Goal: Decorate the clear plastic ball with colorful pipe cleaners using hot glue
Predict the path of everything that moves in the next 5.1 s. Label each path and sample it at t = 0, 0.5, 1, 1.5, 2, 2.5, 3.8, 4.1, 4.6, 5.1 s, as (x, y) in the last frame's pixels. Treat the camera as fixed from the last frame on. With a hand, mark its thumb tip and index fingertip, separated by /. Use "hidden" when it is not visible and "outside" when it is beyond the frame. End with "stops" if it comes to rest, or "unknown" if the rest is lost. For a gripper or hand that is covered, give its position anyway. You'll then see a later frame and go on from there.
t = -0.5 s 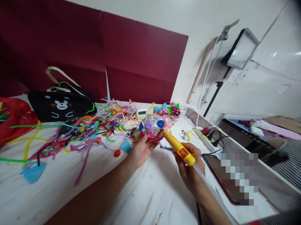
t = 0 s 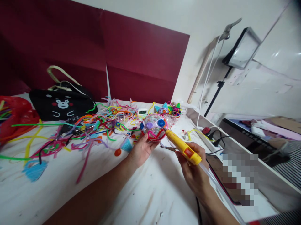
clear plastic ball decorated with pipe cleaners and blue eyes: (153, 128) (153, 127) (152, 126) (155, 128) (157, 130) (156, 130) (159, 132) (159, 133) stops
yellow hot glue gun: (183, 148) (196, 144) (173, 176) (168, 179) stops
left hand: (149, 133)/(154, 131) (147, 132)/(151, 130) (147, 132)/(147, 127) (151, 136)/(146, 124) (154, 138)/(148, 124) (154, 138)/(148, 123) (156, 143)/(151, 128) (157, 145)/(151, 128) (158, 146)/(152, 128) (157, 144)/(153, 130)
right hand: (179, 153)/(184, 145) (188, 154)/(187, 152) (169, 181)/(173, 177) (174, 146)/(172, 141) (173, 133)/(167, 130) (171, 133)/(166, 131) (174, 139)/(169, 135) (173, 139)/(169, 136) (173, 140)/(168, 136) (176, 140)/(170, 135)

